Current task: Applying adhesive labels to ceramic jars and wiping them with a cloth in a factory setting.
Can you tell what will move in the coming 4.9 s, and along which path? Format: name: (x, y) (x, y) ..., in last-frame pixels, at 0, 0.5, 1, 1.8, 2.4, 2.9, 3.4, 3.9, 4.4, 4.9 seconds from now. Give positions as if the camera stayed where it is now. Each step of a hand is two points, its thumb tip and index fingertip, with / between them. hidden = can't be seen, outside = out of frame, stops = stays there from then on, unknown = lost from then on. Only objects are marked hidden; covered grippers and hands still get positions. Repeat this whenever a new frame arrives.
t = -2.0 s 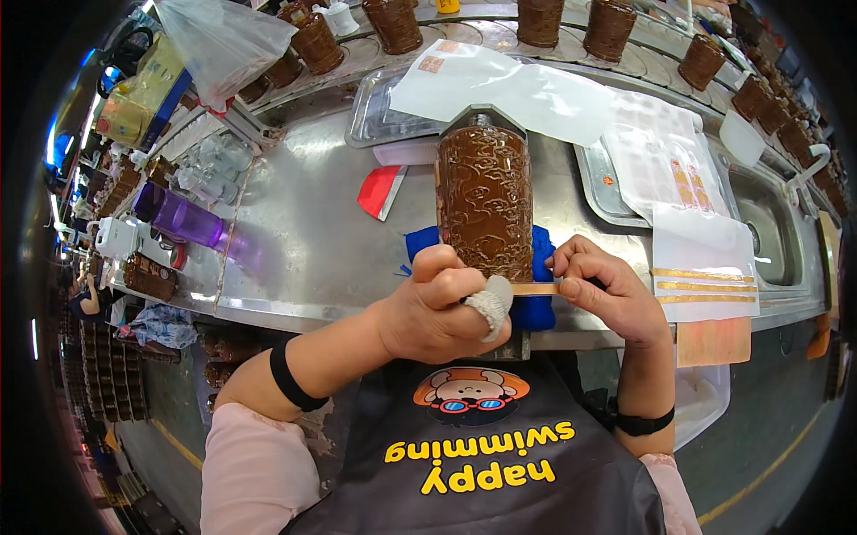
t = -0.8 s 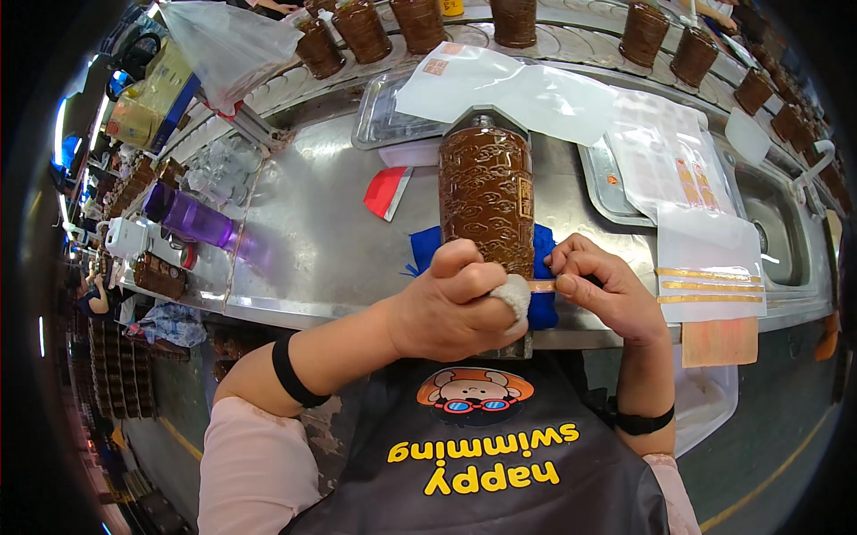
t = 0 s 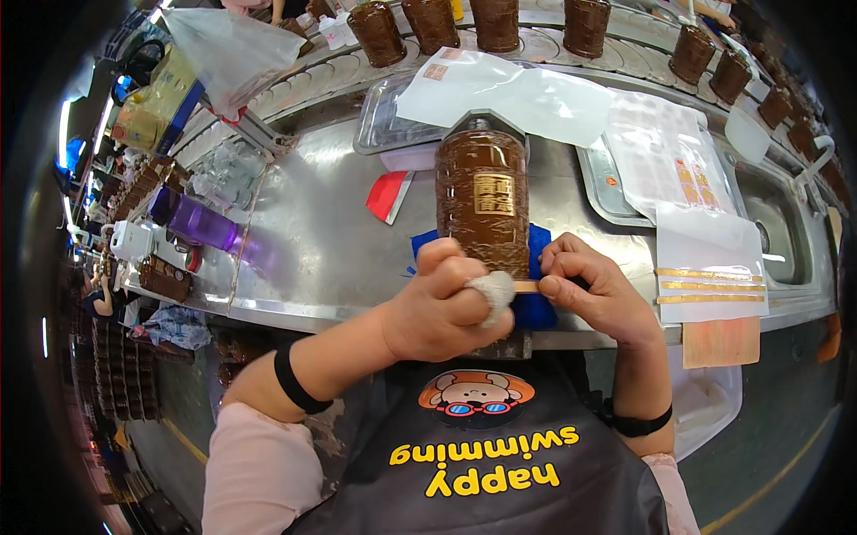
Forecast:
gold label strip: (525, 286) (529, 286) (509, 287) (502, 287) (501, 287) (509, 287) (502, 287) (503, 287) (514, 287) (515, 286)
left hand: (485, 318)/(497, 323) (491, 327)/(508, 324) (459, 312)/(464, 311) (486, 284)/(487, 251) (470, 316)/(473, 303) (487, 286)/(507, 263) (490, 283)/(464, 233) (486, 285)/(464, 240) (484, 317)/(497, 319) (479, 326)/(493, 329)
right hand: (541, 289)/(556, 295) (536, 290)/(551, 292) (551, 290)/(565, 294) (539, 290)/(553, 293) (546, 285)/(560, 289) (532, 314)/(548, 299) (517, 305)/(543, 293) (517, 305)/(543, 293) unknown

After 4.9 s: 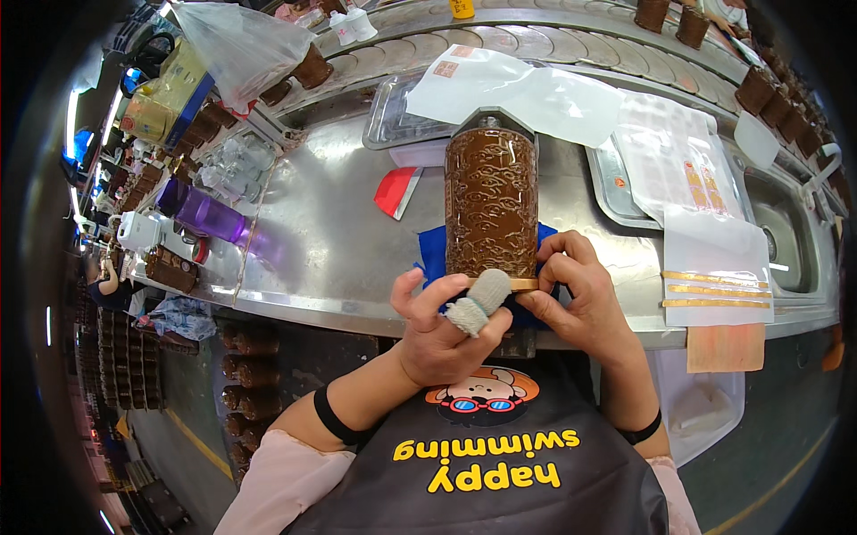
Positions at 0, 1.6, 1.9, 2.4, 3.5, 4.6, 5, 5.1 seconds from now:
brown embossed ceramic jar: (491, 205) (412, 236) (412, 236) (490, 200) stops
gold label strip: (521, 284) (417, 297) (417, 297) (500, 282) (493, 280) stops
dark green scraper card: hidden hidden (800, 416) (566, 315) (543, 286) (541, 289) (545, 289) (549, 289)
left hand: (484, 323)/(497, 326) outside/(163, 503) (363, 401)/(320, 372) (501, 286)/(481, 261) (461, 306)/(463, 274) (486, 272)/(465, 217) (482, 278)/(457, 217) (495, 279)/(471, 212)

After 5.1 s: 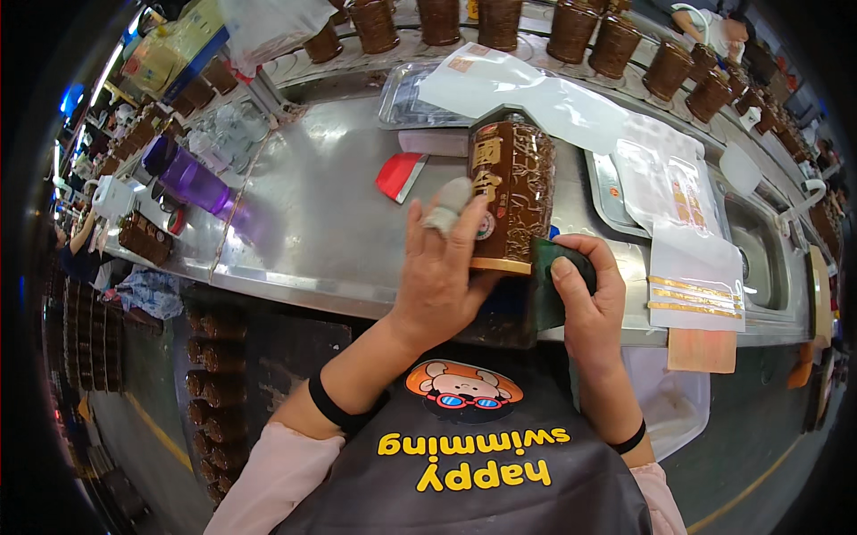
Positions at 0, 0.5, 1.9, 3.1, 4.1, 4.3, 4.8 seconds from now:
dark green scraper card: (556, 281) (558, 282) (562, 278) (546, 272) (557, 282) (573, 298) hidden
left hand: (501, 269)/(491, 200) (503, 261)/(504, 197) (506, 272)/(464, 196) (504, 269)/(474, 195) (497, 271)/(461, 199) (489, 275)/(455, 198) (476, 112)/(506, 138)
right hand: (557, 263)/(558, 244) (558, 263)/(557, 246) (561, 262)/(566, 246) (552, 308)/(548, 292) (558, 313)/(554, 297) (571, 309)/(575, 291) (546, 297)/(554, 246)

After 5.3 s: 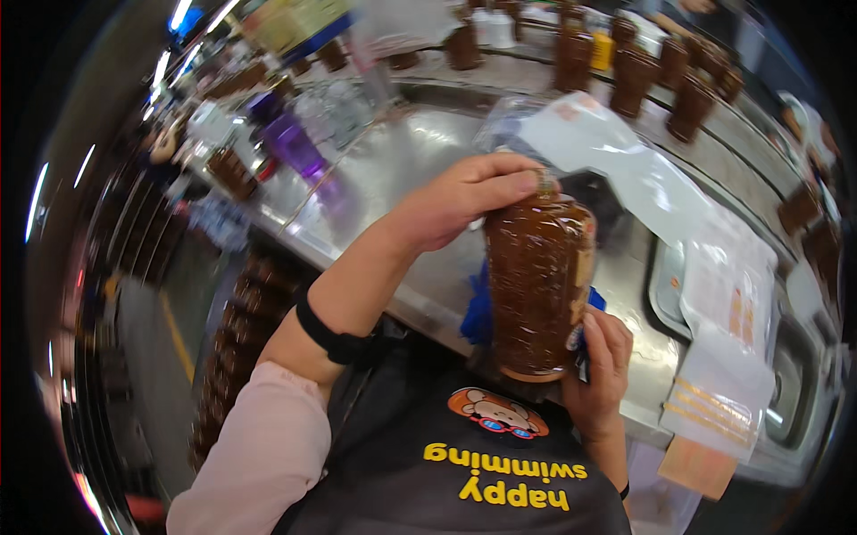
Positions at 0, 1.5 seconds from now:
brown embossed ceramic jar: (538, 281) (231, 432)
left hand: (536, 183)/(553, 190) (221, 432)/(219, 439)
right hand: (565, 353)/(585, 316) (459, 257)/(448, 255)

